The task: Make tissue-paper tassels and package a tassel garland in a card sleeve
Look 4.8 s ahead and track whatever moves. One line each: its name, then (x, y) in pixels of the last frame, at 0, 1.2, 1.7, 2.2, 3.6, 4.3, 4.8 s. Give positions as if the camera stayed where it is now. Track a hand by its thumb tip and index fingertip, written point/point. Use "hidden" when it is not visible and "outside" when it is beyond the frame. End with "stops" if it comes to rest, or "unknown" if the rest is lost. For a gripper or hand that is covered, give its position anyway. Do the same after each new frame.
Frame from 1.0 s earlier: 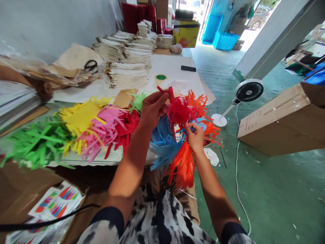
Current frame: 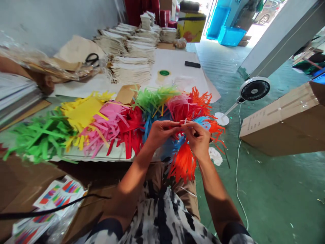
white string with tassels (garland): (183, 157) (182, 160) (182, 159) (182, 160) (184, 157) (182, 147) (175, 146)
red tissue tassel: (178, 129) (173, 132) (173, 133) (173, 133) (179, 130) (185, 118) (177, 127)
left hand: (184, 129)/(182, 126) (175, 126)/(173, 128) (176, 126)/(173, 129) (177, 127)/(173, 130) (182, 126)/(181, 126) (188, 128)/(186, 128) (172, 111)/(175, 112)
right hand: (184, 126)/(182, 127) (176, 132)/(177, 136) (177, 134)/(177, 138) (178, 135)/(178, 138) (183, 126)/(183, 128) (197, 113)/(198, 118) (195, 114)/(195, 119)

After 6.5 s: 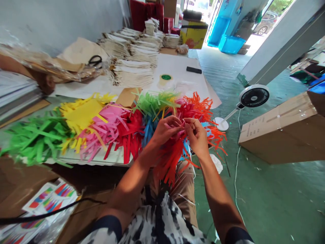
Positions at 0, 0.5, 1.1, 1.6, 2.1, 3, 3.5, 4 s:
white string with tassels (garland): (174, 157) (173, 159) (173, 160) (174, 160) (175, 160) (175, 161) (177, 162) (183, 154)
pink tissue tassel: (179, 129) (177, 130) (175, 131) (173, 131) (174, 131) (174, 131) (177, 134) (176, 135)
left hand: (187, 128)/(181, 126) (185, 130)/(178, 128) (178, 125)/(176, 127) (175, 124)/(173, 126) (176, 124)/(174, 127) (176, 127)/(175, 127) (182, 124)/(182, 122) (168, 117)/(165, 117)
right hand: (186, 124)/(184, 122) (182, 127)/(181, 128) (186, 126)/(185, 120) (180, 129)/(180, 120) (181, 130)/(181, 121) (180, 130)/(179, 121) (182, 128)/(182, 129) (197, 121)/(195, 122)

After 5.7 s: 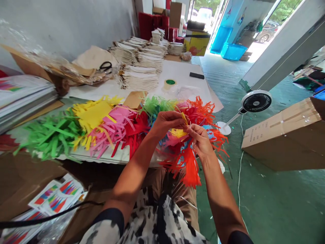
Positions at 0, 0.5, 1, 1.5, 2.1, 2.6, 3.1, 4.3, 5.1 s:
pink tissue tassel: (173, 141) (172, 142) (174, 144) (174, 144) (175, 144) (178, 144) hidden (181, 145) (179, 147)
yellow tissue tassel: (179, 129) (177, 131) (177, 132) (178, 136) (181, 135) (181, 135) (184, 140) (172, 141) (171, 142)
light green tissue tassel: (160, 105) (160, 105) (160, 105) (160, 105) (160, 105) (160, 105) (160, 105) (165, 104) (168, 100)
left hand: (186, 121)/(185, 119) (185, 121)/(181, 121) (183, 119)/(185, 122) (187, 129)/(184, 129) (189, 130)/(189, 128) (187, 123)/(183, 124) (194, 136)/(191, 134) (151, 107)/(152, 104) (156, 105)/(153, 109)
right hand: (187, 129)/(188, 131) (184, 128)/(184, 130) (183, 130)/(184, 133) (183, 130)/(184, 136) (184, 131)/(186, 135) (187, 132)/(187, 130) (196, 125)/(195, 127) (191, 126)/(190, 129) (187, 129)/(186, 131)

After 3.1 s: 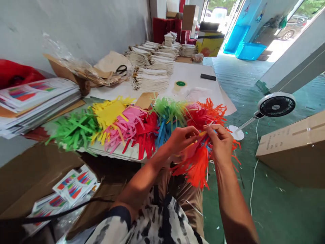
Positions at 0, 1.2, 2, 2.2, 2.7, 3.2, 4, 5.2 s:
pink tissue tassel: hidden (189, 147) (187, 148) (184, 150) (182, 153) (179, 153) stops
yellow tissue tassel: (193, 142) (181, 142) (180, 143) (179, 144) (176, 145) (174, 146) stops
light green tissue tassel: (171, 108) (175, 105) (179, 101) (186, 121) (186, 131) (184, 131) (184, 133) (182, 136)
left hand: (204, 138)/(200, 136) (162, 107)/(162, 105) (167, 105)/(163, 109) (184, 123)/(181, 124) (189, 128)/(188, 127) (186, 129)/(185, 127) (187, 131)/(185, 128) (185, 133)/(187, 131)
right hand: (206, 127)/(205, 129) (201, 128)/(199, 131) (197, 131)/(195, 133) (190, 132)/(190, 136) (188, 134)/(189, 136) (186, 134)/(187, 137) (187, 136)/(187, 138) (184, 139)/(184, 140)

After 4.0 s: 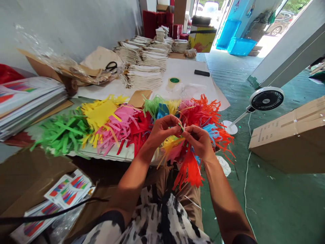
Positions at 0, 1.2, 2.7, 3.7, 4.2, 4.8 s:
yellow tissue tassel: (170, 144) (169, 146) (168, 149) (170, 149) stops
light green tissue tassel: (179, 131) (177, 134) (178, 137) (182, 137) stops
left hand: (182, 128)/(180, 126) (180, 131)/(182, 128) (181, 133)/(182, 127) (186, 137)/(183, 129) stops
right hand: (182, 133)/(182, 136) (179, 137)/(180, 138) (181, 137)/(183, 139) (186, 136)/(188, 139) (185, 139)/(188, 143) (185, 139)/(189, 142)

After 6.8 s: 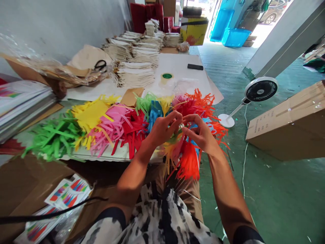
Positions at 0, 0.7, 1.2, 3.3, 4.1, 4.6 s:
white string with tassels (garland): (185, 155) (178, 148) (165, 148) (164, 145) (163, 151) (163, 150)
yellow tissue tassel: (169, 150) (170, 152) (153, 139) (156, 140) (156, 156) (157, 156)
light green tissue tassel: (175, 134) (182, 130) (163, 136) (168, 137) (167, 145) (166, 145)
orange tissue tassel: (215, 126) (215, 126) (215, 126) hidden (174, 130) (171, 129)
left hand: (183, 122)/(182, 123) (183, 135)/(180, 136) (184, 152)/(182, 138) unknown
right hand: (181, 129)/(182, 123) (198, 123)/(199, 127) (191, 137)/(191, 142) (186, 145)/(186, 151) (181, 129)/(180, 130) (179, 127)/(179, 127)

